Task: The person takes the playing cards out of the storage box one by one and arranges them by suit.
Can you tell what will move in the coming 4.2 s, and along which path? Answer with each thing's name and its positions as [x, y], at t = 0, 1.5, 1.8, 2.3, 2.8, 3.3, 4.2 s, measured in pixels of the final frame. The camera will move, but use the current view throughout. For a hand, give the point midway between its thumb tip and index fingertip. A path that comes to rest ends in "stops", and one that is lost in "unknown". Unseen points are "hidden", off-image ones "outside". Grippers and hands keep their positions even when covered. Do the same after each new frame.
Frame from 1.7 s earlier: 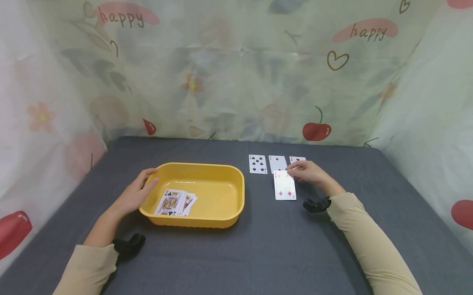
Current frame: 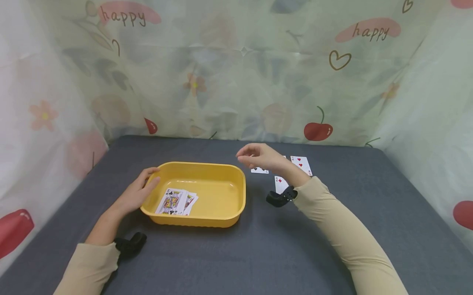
king of clubs card: [170, 202] [170, 202] [170, 202] [170, 201] [170, 201] [172, 197] [203, 180]
right hand: [238, 159] [178, 184] [176, 188] [179, 192] [180, 193] [182, 184] [207, 167]

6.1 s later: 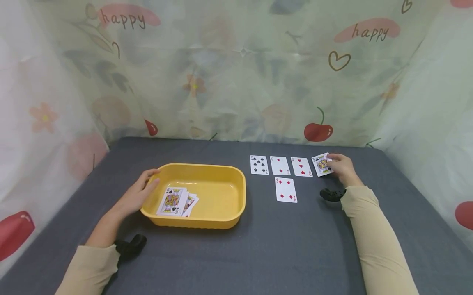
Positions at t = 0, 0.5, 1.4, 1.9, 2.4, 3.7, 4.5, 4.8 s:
king of spades card: [171, 201] [171, 201] [171, 201] [171, 201] [171, 201] [172, 202] [181, 195] [193, 188]
right hand: [324, 159] [326, 161] [247, 149] [205, 160] [186, 172] [180, 192] [185, 177] [197, 170]

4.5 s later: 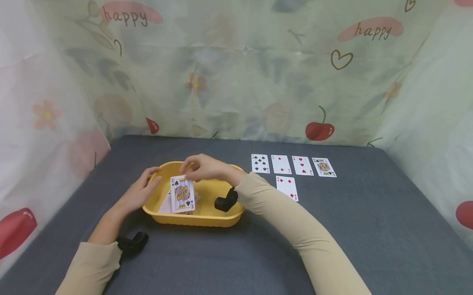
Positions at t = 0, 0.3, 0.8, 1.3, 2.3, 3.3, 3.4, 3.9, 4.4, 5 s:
king of spades card: [183, 193] [195, 186] [224, 175] [248, 167] [265, 183] stops
right hand: [186, 175] [198, 168] [227, 158] [251, 152] [267, 169] [257, 158] [249, 157] [209, 164] [186, 176] [180, 188]

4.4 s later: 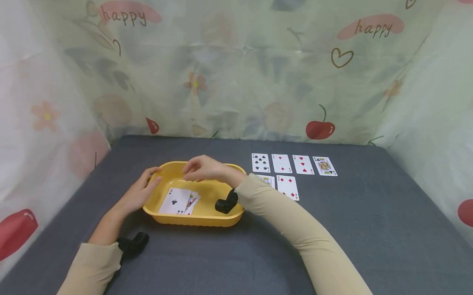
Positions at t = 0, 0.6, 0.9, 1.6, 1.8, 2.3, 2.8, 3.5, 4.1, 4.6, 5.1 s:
ace of clubs card: [174, 202] [174, 202] [174, 202] [172, 201] [172, 199] [176, 196] [181, 189] [199, 179] [250, 170] [295, 169] [326, 176]
right hand: [186, 176] [181, 188] [183, 192] [182, 188] [184, 186] [188, 182] [194, 175] [210, 164] [256, 156] [297, 155] [320, 160]

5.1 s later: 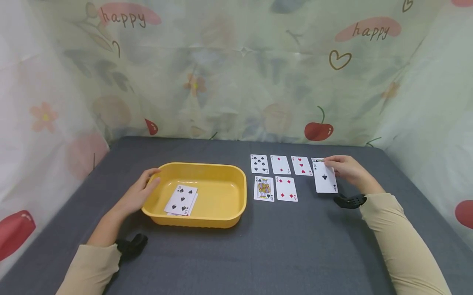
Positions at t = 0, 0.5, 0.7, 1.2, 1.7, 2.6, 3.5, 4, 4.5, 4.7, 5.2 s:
ace of clubs card: [324, 177] [334, 187] stops
right hand: [319, 162] [327, 172] [327, 174] [328, 171] [298, 161] [220, 163] [190, 179] [187, 187] [189, 192] [189, 194] [192, 195]

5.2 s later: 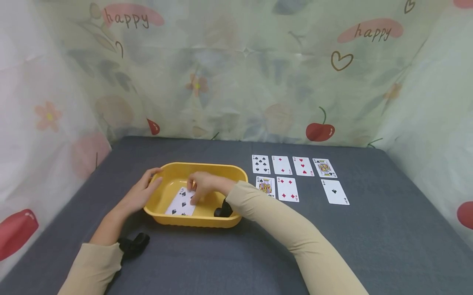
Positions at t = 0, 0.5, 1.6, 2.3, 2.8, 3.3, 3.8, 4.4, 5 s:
five of spades card: [183, 203] [179, 197] [217, 178] [242, 174] [265, 179] [269, 200] [267, 216] [267, 221] [267, 221]
right hand: [193, 195] [193, 184] [225, 162] [251, 159] [266, 162] [271, 181] [269, 194] [266, 192] [234, 173]

